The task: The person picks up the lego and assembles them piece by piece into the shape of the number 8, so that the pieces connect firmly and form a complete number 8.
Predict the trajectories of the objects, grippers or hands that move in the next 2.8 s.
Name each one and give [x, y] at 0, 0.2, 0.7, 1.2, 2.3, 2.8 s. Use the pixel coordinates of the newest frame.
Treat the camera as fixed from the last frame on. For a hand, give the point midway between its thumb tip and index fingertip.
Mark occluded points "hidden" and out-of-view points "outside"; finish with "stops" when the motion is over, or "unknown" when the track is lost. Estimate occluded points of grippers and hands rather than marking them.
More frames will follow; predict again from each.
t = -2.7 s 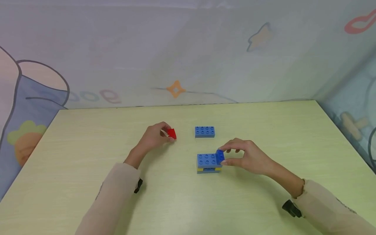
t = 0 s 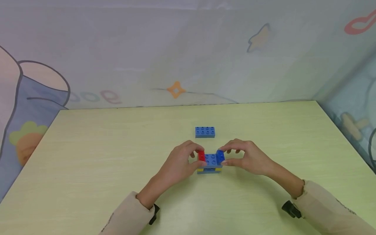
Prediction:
right hand: [217, 155] [217, 155] [218, 154] [217, 154] [218, 140] unknown

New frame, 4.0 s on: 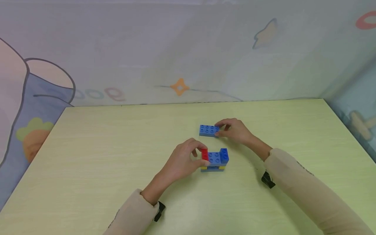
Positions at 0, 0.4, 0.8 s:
light blue 2x4 lego brick: [209, 131] [211, 134] [214, 136]

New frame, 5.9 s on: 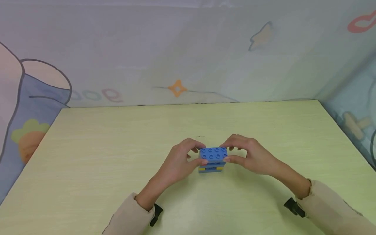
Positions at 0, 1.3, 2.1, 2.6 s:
small red lego brick: hidden hidden [202, 158] [202, 149]
small dark blue lego brick: hidden hidden [221, 157] [220, 148]
light blue 2x4 lego brick: [213, 155] [213, 153] [212, 147] [210, 138]
left hand: [203, 153] [203, 152] [202, 145] [197, 140]
right hand: [219, 152] [220, 151] [219, 144] [220, 138]

